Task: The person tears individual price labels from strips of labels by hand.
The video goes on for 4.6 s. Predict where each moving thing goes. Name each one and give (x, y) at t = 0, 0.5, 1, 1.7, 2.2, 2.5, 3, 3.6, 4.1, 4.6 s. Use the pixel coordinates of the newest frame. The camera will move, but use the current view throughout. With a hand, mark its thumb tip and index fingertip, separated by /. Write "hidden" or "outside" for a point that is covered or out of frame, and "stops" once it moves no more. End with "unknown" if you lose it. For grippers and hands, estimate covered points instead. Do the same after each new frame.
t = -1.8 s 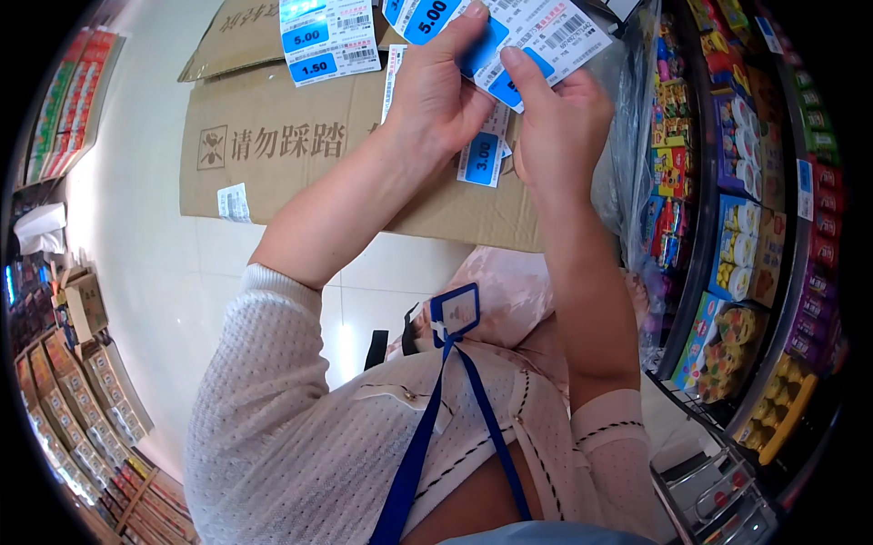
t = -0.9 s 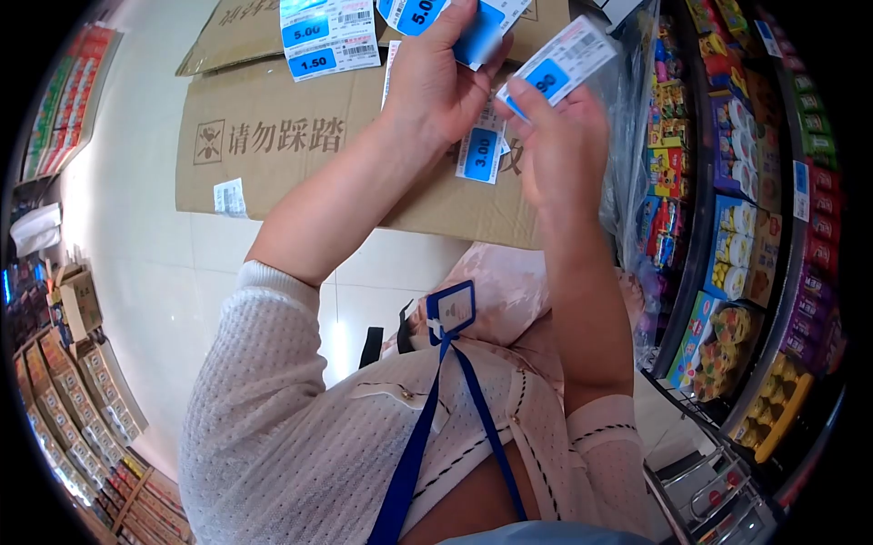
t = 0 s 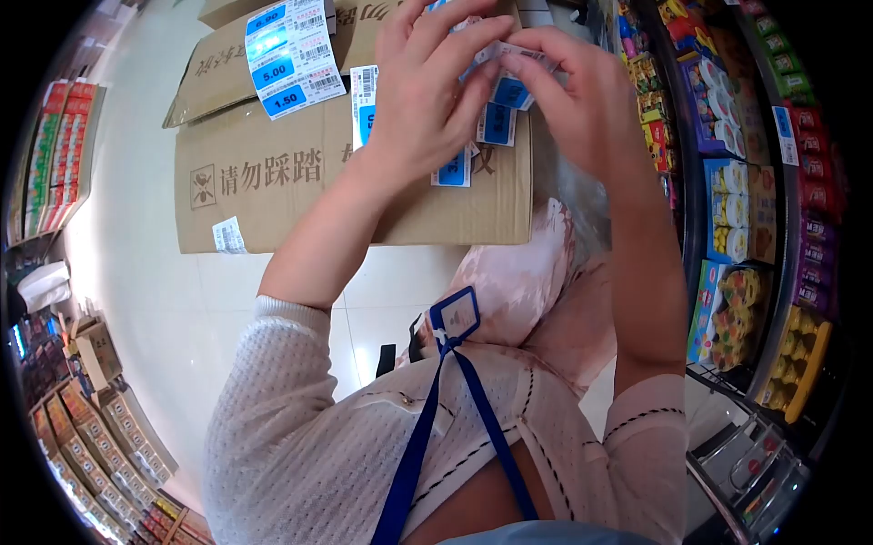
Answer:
long strip of blue and white price labels: (484, 57) (498, 71) (485, 51) (483, 49) (493, 33) (498, 30) (490, 26) (474, 18) (484, 41) (486, 44)
6.90 price label: hidden hidden hidden hidden hidden (567, 16) (594, 17) (472, 141) (469, 155) (469, 155)
5.00 price label: hidden hidden hidden hidden (508, 34) (519, 32) (515, 19) outside hidden hidden
3.00 price label: hidden hidden hidden hidden hidden (483, 58) (485, 49) (467, 29) (494, 53) (490, 53)
left hand: (484, 65)/(506, 27) (480, 52)/(480, 35) (484, 61)/(473, 42) (485, 64)/(472, 48) (466, 45)/(448, 29) (459, 43)/(447, 35) (461, 41)/(452, 34) (435, 22)/(430, 14) (474, 43)/(465, 42) (467, 39)/(458, 44)
right hand: (515, 60)/(511, 44) (515, 54)/(504, 45) (508, 42)/(512, 35) (504, 47)/(501, 47) (552, 8)/(544, 8) (564, 10)/(552, 12) outside (499, 110)/(504, 92) (480, 13)/(484, 15) (477, 13)/(476, 17)

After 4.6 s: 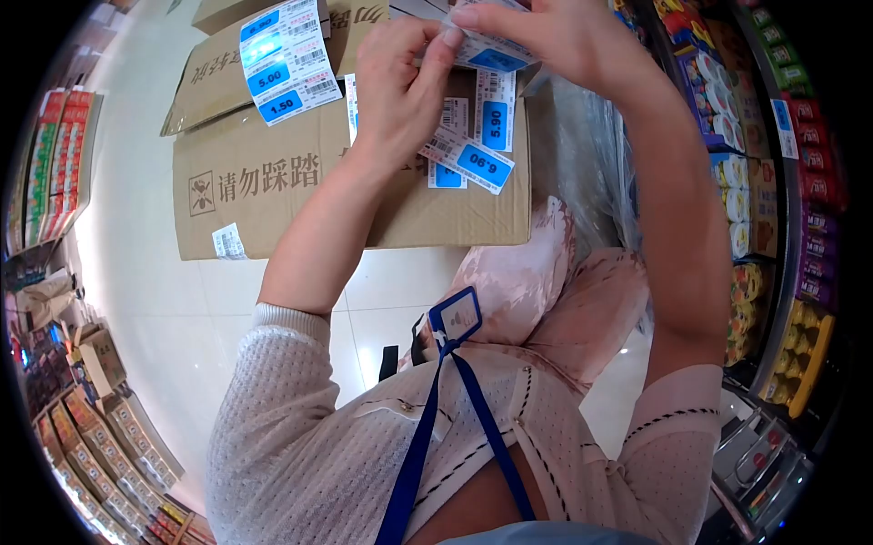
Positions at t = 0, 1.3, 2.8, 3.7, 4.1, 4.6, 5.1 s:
long strip of blue and white price labels: (480, 44) (466, 36) (487, 36) (482, 33) (491, 43) (562, 96) (666, 185)
5.00 price label: hidden (483, 19) (577, 22) (474, 161) stops
3.00 price label: (484, 53) (470, 50) (488, 32) hidden hidden (579, 101) (690, 200)
left hand: (461, 39)/(452, 44) (462, 50)/(448, 35) (461, 46)/(457, 39) (474, 55)/(475, 54) (474, 55)/(472, 55) (542, 121)/(537, 104) (673, 161)/(671, 115)
right hand: (470, 13)/(470, 17) (497, 25)/(495, 23) outside (484, 37)/(487, 27) (476, 30)/(489, 26) (570, 113)/(569, 103) (696, 171)/(684, 160)

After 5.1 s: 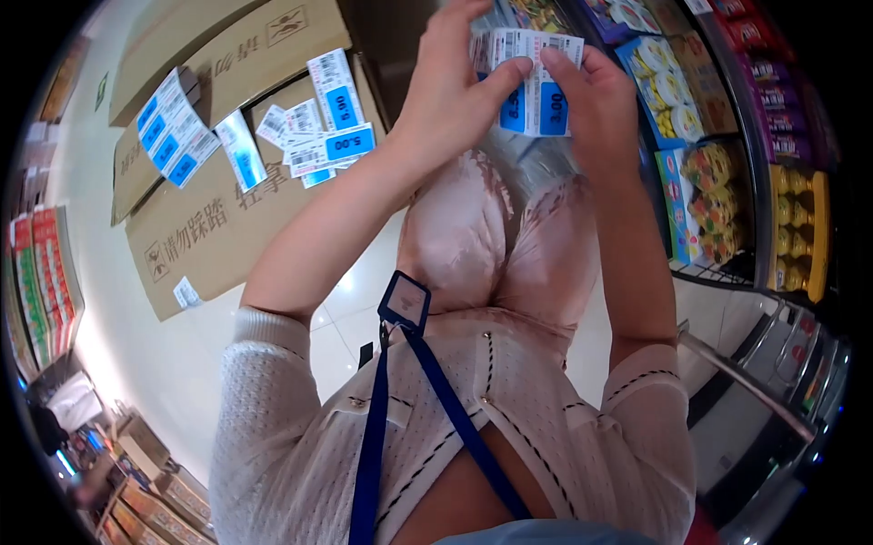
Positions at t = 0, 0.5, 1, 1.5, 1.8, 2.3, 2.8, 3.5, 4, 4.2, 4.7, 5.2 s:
long strip of blue and white price labels: (518, 82) (532, 103) (505, 93) (494, 87) (492, 86) (491, 81) (504, 86) (503, 80) (492, 77) (491, 75) (496, 66) (482, 65)
3.00 price label: (557, 84) (559, 108) (527, 102) (518, 97) (519, 95) (520, 90) (530, 95) (527, 88) (523, 81) (521, 81) (531, 68) (519, 57)
8.50 price label: (516, 82) (522, 100) (494, 92) (482, 86) (483, 85) (481, 81) (494, 85) (491, 80) (486, 75) (487, 74) (494, 64) (482, 65)
left hand: (510, 53)/(486, 10) (539, 89)/(519, 69) (512, 72)/(511, 67) (497, 64)/(496, 64) (496, 63)/(497, 61) (496, 59)/(497, 61) (509, 65)/(507, 65) (502, 66)/(502, 63) (496, 53)/(502, 52) (494, 51)/(503, 51) (500, 56)/(508, 54) (488, 47)/(500, 47)
right hand: (544, 50)/(533, 47) (556, 78)/(545, 67) (521, 76)/(522, 74) (508, 70)/(507, 64) (508, 69)/(506, 61) (507, 67)/(510, 61) (516, 73)/(519, 65) (512, 70)/(511, 63) (507, 71)/(503, 64) (506, 74)/(503, 64) (510, 71)/(506, 64) (502, 74)/(502, 68)

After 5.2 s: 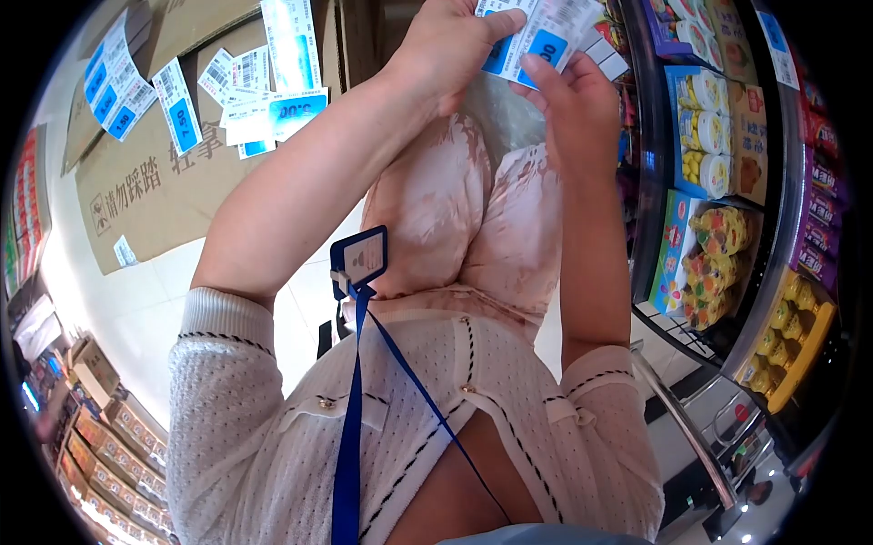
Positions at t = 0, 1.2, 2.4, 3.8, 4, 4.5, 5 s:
long strip of blue and white price labels: (505, 35) (530, 21) (544, 99) (583, 93) (579, 94) (582, 57) (555, 83)
3.00 price label: (557, 38) (249, 140) stops
8.50 price label: (505, 35) (532, 20) (604, 90) (672, 74) (671, 77) (333, 35) (278, 109)
8.50 price label: hidden hidden (559, 95) (635, 77) (626, 73) (612, 46) (621, 66)
6.00 price label: hidden hidden (522, 105) (591, 91) (585, 89) (574, 66) (583, 78)
left hand: (520, 15)/(536, 20) (534, 12)/(540, 14) (564, 70)/(558, 63) (559, 89)/(560, 77) (557, 84)/(557, 77) (539, 31)/(546, 34) (553, 62)/(552, 61)
right hand: (528, 56)/(529, 47) outside (572, 44)/(581, 43) (676, 49)/(666, 50) (684, 57)/(675, 60) outside (581, 26)/(578, 40)

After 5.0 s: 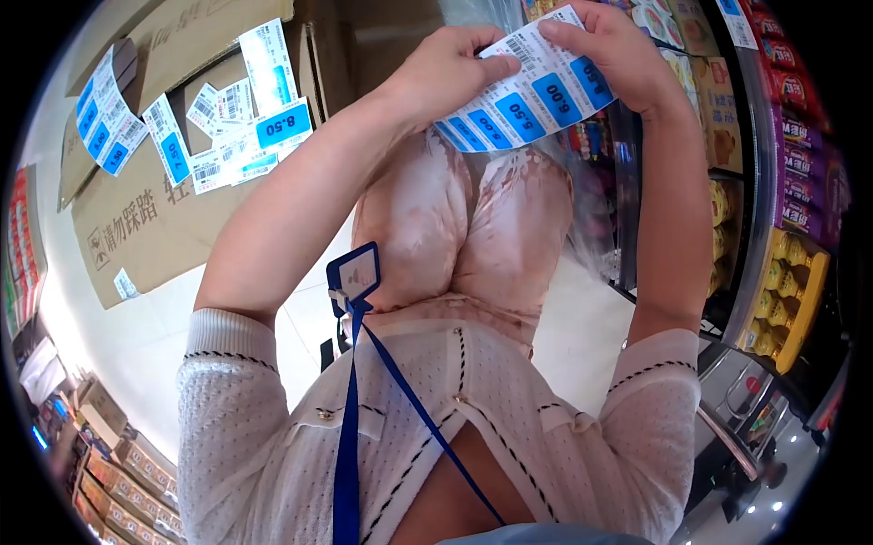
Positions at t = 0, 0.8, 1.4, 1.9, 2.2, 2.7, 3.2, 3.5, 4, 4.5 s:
long strip of blue and white price labels: (521, 84) (524, 99) (526, 95) (531, 95) (533, 86) (525, 92) (525, 91) (499, 112) (527, 82) (539, 93)
8.50 price label: (580, 60) (569, 78) (566, 78) (571, 83) (572, 70) (585, 66) (645, 43) (342, 42) (308, 95) (308, 95)
6.00 price label: (546, 76) (535, 97) (532, 93) (534, 95) (537, 84) (540, 80) (541, 67) (553, 60) (573, 48) (579, 66)
left hand: (517, 65)/(516, 64) (521, 52)/(518, 63) (511, 34)/(510, 45) (529, 58)/(521, 54) (532, 64)/(523, 51) (529, 72)/(526, 64) (528, 62)/(524, 53) (515, 59)/(522, 43) (525, 50)/(517, 45) (527, 42)/(525, 55)
right hand: (539, 29)/(537, 42) (534, 37)/(527, 55) (534, 23)/(521, 43) (536, 30)/(527, 48) (557, 40)/(551, 60) (581, 39)/(573, 60) (654, 11)/(640, 17) outside (552, 10)/(552, 23) (528, 27)/(533, 45)

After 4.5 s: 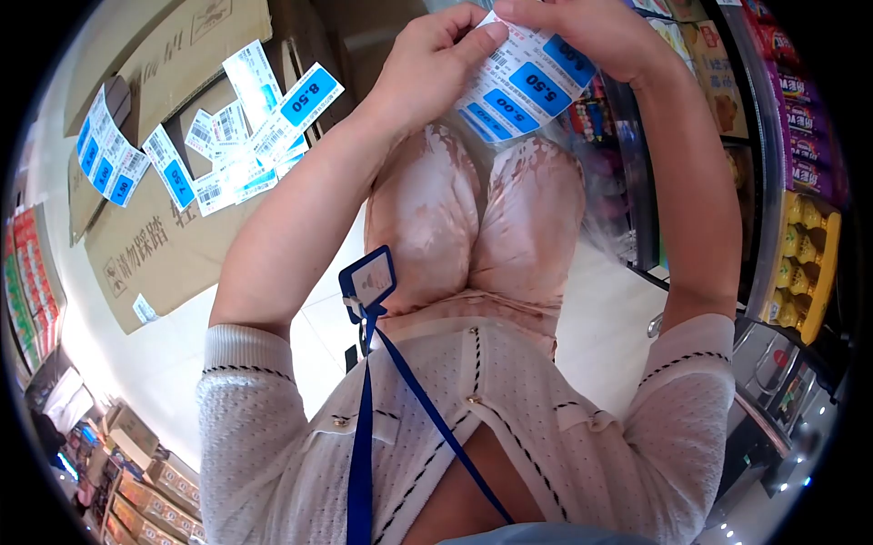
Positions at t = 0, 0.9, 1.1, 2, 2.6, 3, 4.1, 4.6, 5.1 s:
long strip of blue and white price labels: (521, 79) (517, 77) (513, 77) (517, 71) (521, 77) (486, 101) (521, 72) (522, 70) (541, 64)
6.00 price label: (557, 46) (555, 51) (549, 48) (556, 32) (604, 27) (342, 25) (299, 95) stops
left hand: (500, 30)/(501, 44) (506, 49)/(500, 47) (507, 49)/(501, 47) (511, 53)/(510, 34) (510, 54)/(517, 47) (487, 31)/(493, 31) (498, 42)/(499, 47) (509, 50)/(504, 47) (514, 53)/(511, 52)
right hand: (499, 14)/(507, 32) (510, 21)/(510, 32) (511, 20)/(512, 34) (544, 14)/(546, 32) outside/(609, 3) outside (506, 15)/(504, 31) (505, 15)/(503, 32) (578, 1)/(573, 13)

